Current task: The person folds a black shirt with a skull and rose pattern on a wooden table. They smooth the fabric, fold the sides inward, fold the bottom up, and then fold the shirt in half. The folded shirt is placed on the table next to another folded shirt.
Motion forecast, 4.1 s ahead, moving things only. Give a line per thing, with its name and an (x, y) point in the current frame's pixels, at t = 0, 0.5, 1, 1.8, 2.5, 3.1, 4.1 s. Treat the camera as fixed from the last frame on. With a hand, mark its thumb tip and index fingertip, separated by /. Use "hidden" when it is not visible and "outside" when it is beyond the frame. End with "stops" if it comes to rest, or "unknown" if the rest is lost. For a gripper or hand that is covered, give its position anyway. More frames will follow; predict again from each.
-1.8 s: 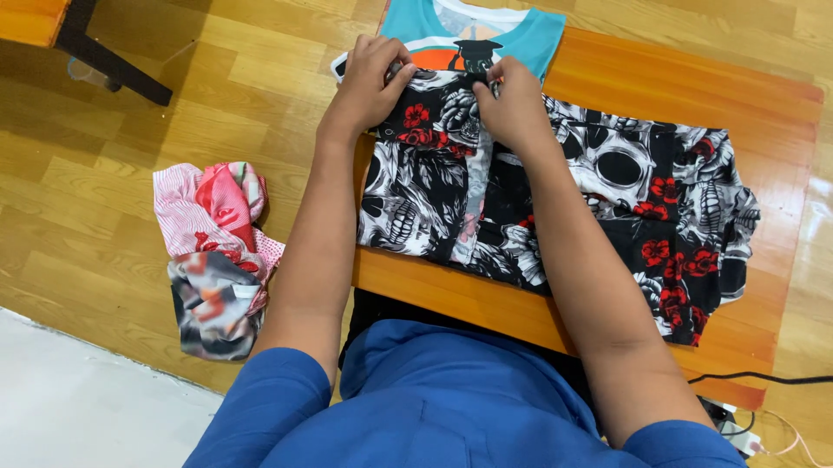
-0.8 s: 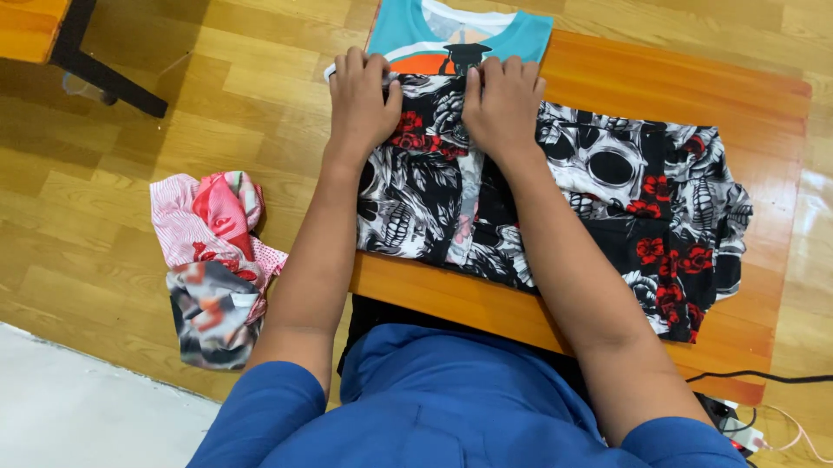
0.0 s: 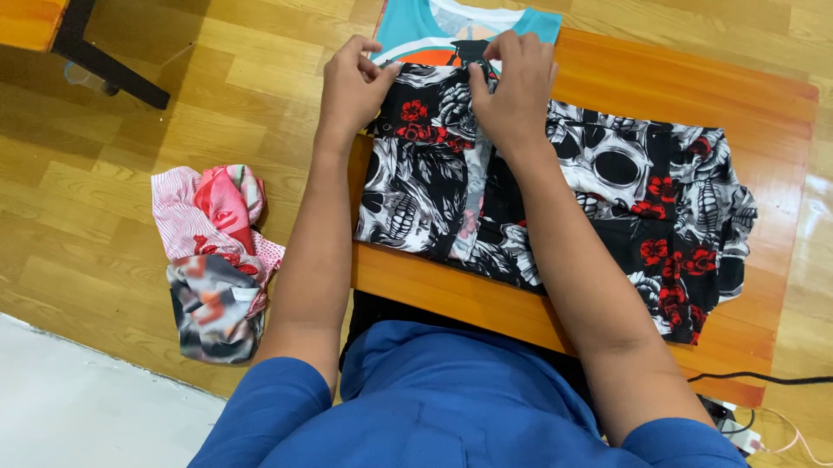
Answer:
left hand: (395, 64)/(384, 51) (396, 76)/(403, 76) (440, 150)/(435, 142) (444, 149)/(445, 143) (441, 153)/(432, 144) (440, 138)/(436, 134) (445, 161)/(437, 155)
right hand: (473, 63)/(489, 61) (359, 222)/(373, 207) (473, 152)/(472, 132) (475, 139)/(467, 139) (466, 147)/(476, 151) (457, 162)/(474, 130) (477, 108)/(481, 107)

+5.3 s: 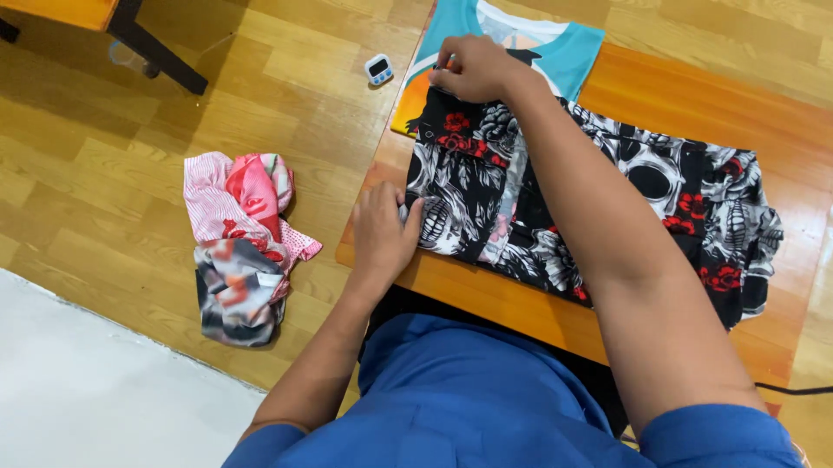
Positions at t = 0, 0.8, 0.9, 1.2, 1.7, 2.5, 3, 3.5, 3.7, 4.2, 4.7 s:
left hand: (420, 201)/(401, 204) (418, 169)/(392, 171) (418, 108)/(409, 110) (454, 67)/(447, 74) (445, 59)/(432, 75) (438, 48)/(425, 68) (460, 227)/(473, 188) (408, 195)/(388, 190) (419, 195)/(406, 197) (425, 94)/(397, 109) (430, 77)/(418, 79)
right hand: (429, 77)/(440, 70) (461, 32)/(454, 27) (504, 23)/(515, 46) (492, 85)/(534, 98) (552, 86)/(586, 108) (655, 90)/(673, 105) (653, 262)/(703, 223) (601, 254)/(620, 227) (413, 263)/(429, 219) (404, 214)/(415, 210) (412, 233)/(392, 206)

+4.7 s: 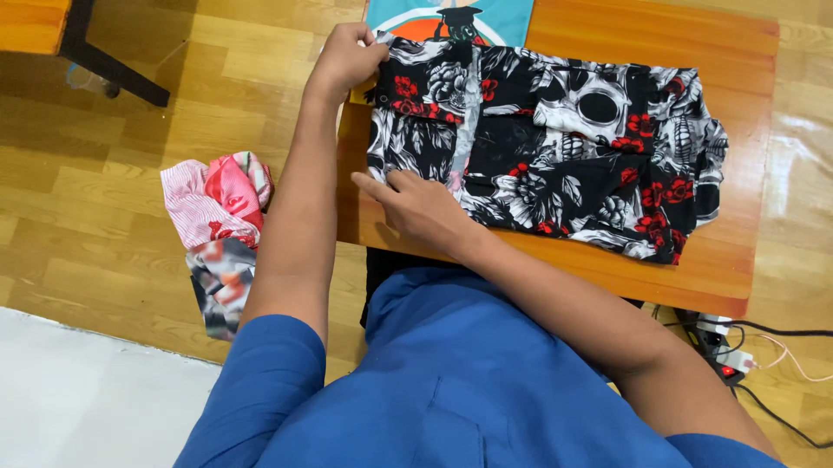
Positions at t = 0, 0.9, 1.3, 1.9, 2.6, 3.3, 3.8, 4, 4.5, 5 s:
black shirt with skull and rose pattern: (544, 146) (556, 149) (595, 138) (583, 142) (598, 146) (603, 151) (602, 152) (604, 153) (602, 155) (596, 147)
left hand: (383, 51)/(371, 54) (397, 25)/(406, 23) (659, 11)/(646, 14) (668, 58)/(670, 41) (577, 147)/(565, 128) (530, 223)/(531, 213) (497, 222)/(498, 214) (518, 234)/(518, 216) (606, 244)/(595, 242) (532, 34)/(511, 44)
right hand: (390, 205)/(365, 181) (391, 187)/(411, 192) (659, 208)/(664, 203) (655, 223)/(662, 220) (689, 218)/(697, 219) (691, 224)/(693, 237) (660, 242)/(665, 252) (657, 242)/(657, 251) (661, 251)/(657, 265) (672, 69)/(688, 79)

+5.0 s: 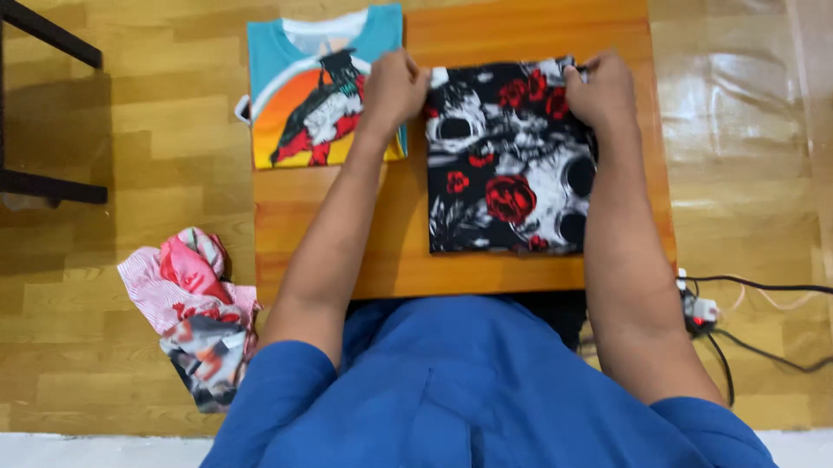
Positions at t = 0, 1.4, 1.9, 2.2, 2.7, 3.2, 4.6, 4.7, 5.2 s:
black shirt with skull and rose pattern: (521, 156) (518, 118) (516, 116) (517, 126) (517, 131) (520, 132) (524, 136) (525, 131) (521, 122)
left hand: (431, 68)/(414, 82) (508, 83)/(495, 48) (502, 105)/(502, 85) (512, 174)/(499, 122) (490, 204)/(471, 150) (511, 185)/(510, 137) (436, 51)/(425, 51) (434, 44)/(423, 52) (428, 44)/(427, 40)
right hand: (569, 67)/(587, 71) (519, 38)/(518, 36) (526, 49)/(522, 28) (514, 143)/(519, 102) (509, 149)/(518, 106) (508, 173)/(513, 135) (552, 14)/outside (566, 11)/(555, 25) (556, 30)/(556, 10)

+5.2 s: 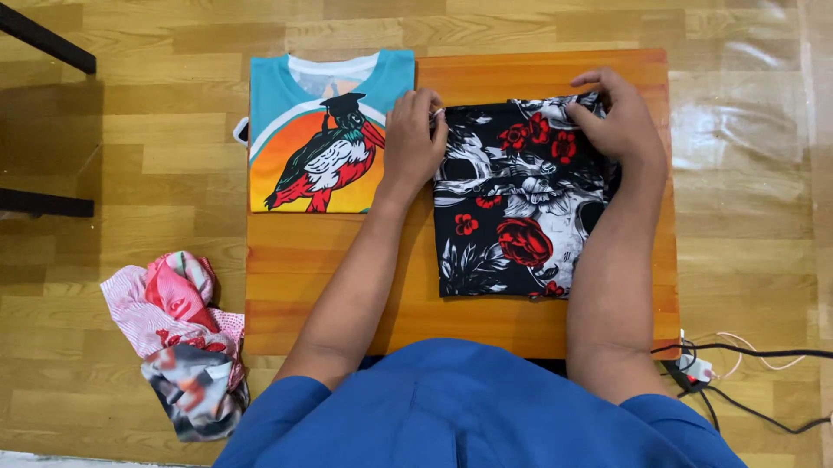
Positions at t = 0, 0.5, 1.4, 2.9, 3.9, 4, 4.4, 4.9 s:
black shirt with skull and rose pattern: (531, 198) (530, 195) (525, 193) (525, 208) (516, 212) stops
left hand: (441, 114)/(439, 111) (437, 114)/(440, 113) (433, 109)/(435, 99) (467, 158)/(446, 117) (476, 265)/(493, 250) (401, 199)/(420, 189) (412, 184)/(409, 142) (487, 227)/(472, 174)
right hand: (573, 106)/(574, 86) (585, 111)/(577, 115) (586, 91)/(592, 83) (506, 146)/(513, 109) (482, 160)/(506, 110) stops

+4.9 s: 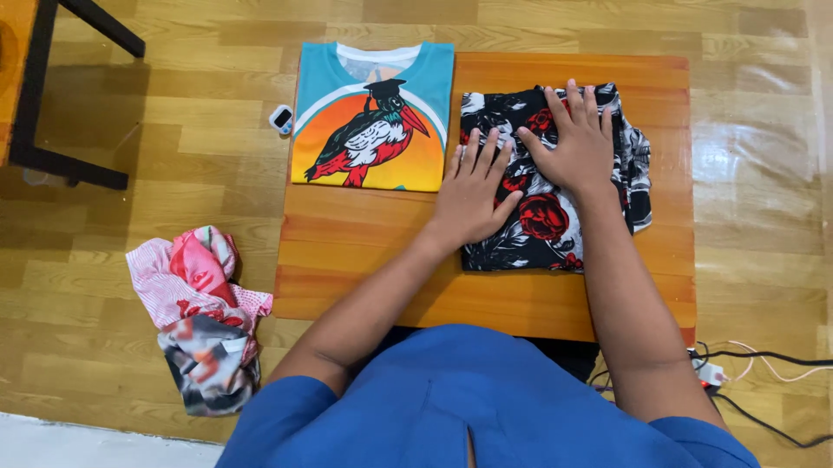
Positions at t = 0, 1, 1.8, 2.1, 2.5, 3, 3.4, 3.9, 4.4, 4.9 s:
left hand: (522, 192)/(511, 141) (529, 137)/(517, 94) (533, 225)/(540, 178) (539, 236)/(538, 184) (533, 275)/(536, 197) (526, 180)/(521, 171) (596, 87)/(585, 81) (596, 84)/(602, 76) (590, 93)/(597, 76) (586, 90)/(576, 69)
right hand: (522, 130)/(546, 88) (585, 105)/(594, 79) (535, 203)/(546, 166) (554, 213)/(562, 176) (590, 222)/(603, 188) (617, 158)/(622, 152) (609, 82)/(615, 80) (606, 95)/(604, 107) (604, 95)/(611, 90) (626, 79)/(624, 65)

